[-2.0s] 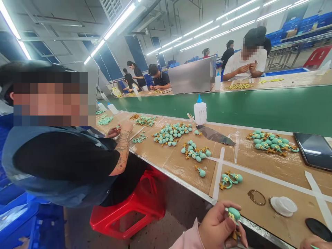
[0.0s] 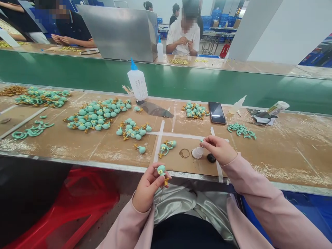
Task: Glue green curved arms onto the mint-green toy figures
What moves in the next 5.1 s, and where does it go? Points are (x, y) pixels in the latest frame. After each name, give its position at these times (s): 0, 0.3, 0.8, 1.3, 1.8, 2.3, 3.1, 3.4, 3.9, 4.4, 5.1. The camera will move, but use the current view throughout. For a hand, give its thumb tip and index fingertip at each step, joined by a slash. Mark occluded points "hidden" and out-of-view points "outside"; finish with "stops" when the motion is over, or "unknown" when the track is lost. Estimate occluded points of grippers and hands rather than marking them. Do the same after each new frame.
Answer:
mint-green toy figure: (162, 173) (163, 173) (168, 178) (174, 170) (177, 169) (178, 170) (150, 176) (143, 183) (139, 183) (135, 183) (134, 189)
green curved arm piece: (201, 143) (209, 141) (210, 145) (197, 156) (201, 158) (201, 158) (214, 154) (226, 153) (232, 158) (237, 161) (226, 159)
left hand: (164, 176)/(164, 167) (165, 176)/(166, 167) (176, 184)/(173, 175) (190, 164)/(189, 164) (196, 165)/(191, 169) (195, 166)/(190, 170) (163, 171)/(163, 168) (154, 175)/(155, 165) (142, 188)/(147, 171) (142, 180)/(143, 167) (137, 189)/(138, 164)
right hand: (201, 143)/(203, 146) (210, 140)/(206, 143) (211, 146)/(205, 145) (198, 158)/(196, 157) (202, 161)/(200, 162) (203, 160)/(199, 160) (216, 154)/(209, 153) (225, 153)/(221, 154) (233, 159)/(228, 158) (237, 161)/(233, 160) (227, 164)/(223, 161)

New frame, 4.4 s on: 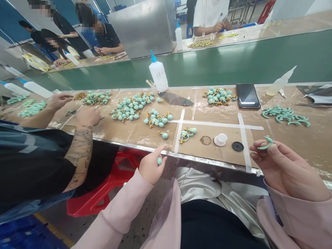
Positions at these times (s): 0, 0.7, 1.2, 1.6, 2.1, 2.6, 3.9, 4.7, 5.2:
mint-green toy figure: (159, 160) (159, 165) (152, 165) (150, 167) (155, 169) (154, 168) (153, 164) (172, 171) (174, 172)
green curved arm piece: (267, 145) (253, 144) (270, 144) (273, 144) (287, 150) (285, 149) (280, 148) hidden hidden
left hand: (164, 158)/(165, 148) (161, 165)/(161, 146) (158, 166)/(162, 149) (161, 164)/(165, 155) (169, 167)/(169, 167) (168, 163)/(166, 166) (166, 161)/(160, 161) (171, 172)/(180, 171) (174, 176)/(183, 168)
right hand: (267, 145)/(263, 145) (253, 149)/(249, 146) (265, 146)/(265, 145) (269, 150)/(270, 148) (283, 156)/(283, 153) (282, 155)/(281, 152) (279, 151)/(278, 154) unknown

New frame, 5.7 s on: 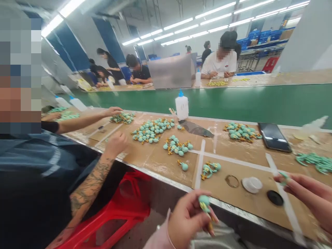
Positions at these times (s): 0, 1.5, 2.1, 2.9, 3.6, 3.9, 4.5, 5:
mint-green toy figure: (205, 207) (210, 179) (212, 180) (214, 180) (212, 180) (213, 181) (213, 180) (220, 184)
green curved arm piece: (284, 178) (256, 168) (258, 167) (261, 175) (260, 176) (261, 176) (262, 177) (254, 186)
left hand: (210, 216)/(210, 196) (216, 182)/(213, 170) (215, 182)/(215, 171) (217, 183)/(217, 172) (215, 183)/(216, 172) (215, 182)/(215, 171) (217, 184)/(215, 173) (226, 194)/(219, 172)
right hand: (285, 186)/(284, 178) (257, 169)/(259, 174) (258, 171)/(260, 174) (261, 176)/(268, 184) (261, 177)/(267, 183) (262, 178)/(267, 184) (262, 177)/(266, 185) (258, 187)/(248, 185)

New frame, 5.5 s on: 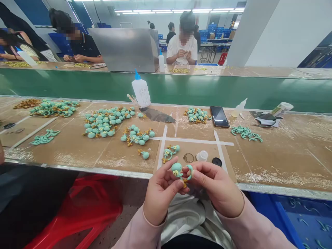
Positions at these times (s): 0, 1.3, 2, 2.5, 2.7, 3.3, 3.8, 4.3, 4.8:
mint-green toy figure: (178, 172) (174, 187) (176, 191) (178, 192) (178, 193) (171, 188) (174, 182) (169, 171) (170, 165)
green curved arm piece: (190, 172) (183, 198) (182, 207) (182, 208) (183, 208) (174, 201) (176, 195) (170, 180) (165, 169)
left hand: (183, 181)/(176, 159) (176, 201)/(180, 177) (174, 210)/(175, 190) (175, 208)/(177, 191) (179, 210)/(180, 191) (165, 201)/(170, 184) (170, 191)/(174, 176) (173, 179)/(173, 162) (170, 174)/(160, 151)
right hand: (192, 172)/(188, 175) (187, 198)/(186, 197) (184, 206)/(187, 191) (183, 203)/(187, 198) (183, 204)/(189, 199) (175, 197)/(177, 196) (178, 189)/(181, 189) (192, 181)/(191, 173) (231, 171)/(227, 168)

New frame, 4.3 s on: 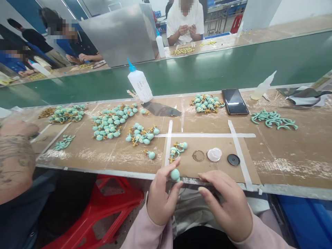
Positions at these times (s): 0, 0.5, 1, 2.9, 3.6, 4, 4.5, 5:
mint-green toy figure: (175, 175) (177, 166) stops
green curved arm piece: (178, 183) (172, 169) stops
mint-green toy figure: (151, 155) (146, 154) (141, 154) (145, 165) (149, 170) (150, 172) (151, 166) (157, 177)
green curved arm piece: hidden hidden (270, 120) (261, 138) (251, 142) (244, 144) (228, 140) (223, 145)
left hand: (181, 183)/(178, 165) (178, 176)/(163, 153) (147, 155)/(144, 150) (140, 162)/(148, 156) (151, 169)/(151, 162) (151, 170)/(152, 164) (154, 172)/(152, 156) (165, 187)/(155, 164)
right hand: (202, 188)/(200, 178) (253, 174)/(247, 171) (270, 125)/(271, 124) (268, 140)/(265, 138) unknown

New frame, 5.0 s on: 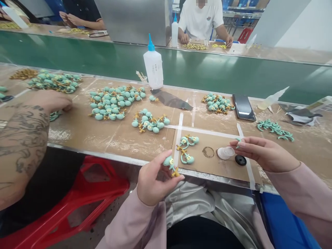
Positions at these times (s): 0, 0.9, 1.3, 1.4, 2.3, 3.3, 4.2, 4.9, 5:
mint-green toy figure: (171, 165) (172, 176) (167, 158) (171, 160) (176, 164) (175, 164) (175, 163) (161, 159) (163, 159)
green curved arm piece: (239, 142) (243, 143) (236, 140) (235, 141) (233, 141) (236, 148) (237, 149) (253, 150) (254, 150)
left hand: (179, 176)/(171, 152) (181, 187)/(169, 162) (177, 166)/(168, 149) (178, 166)/(172, 151) (177, 167)/(177, 155) (175, 166)/(177, 156) (176, 165)/(174, 155) (161, 158)/(163, 152) (162, 158)/(164, 153)
right hand: (238, 144)/(237, 146) (240, 144)/(240, 145) (235, 143)/(236, 146) (234, 144)/(235, 146) (231, 145)/(235, 148) (235, 151)/(244, 157) (236, 154)/(245, 158) (256, 151)/(252, 159) (256, 152)/(250, 157)

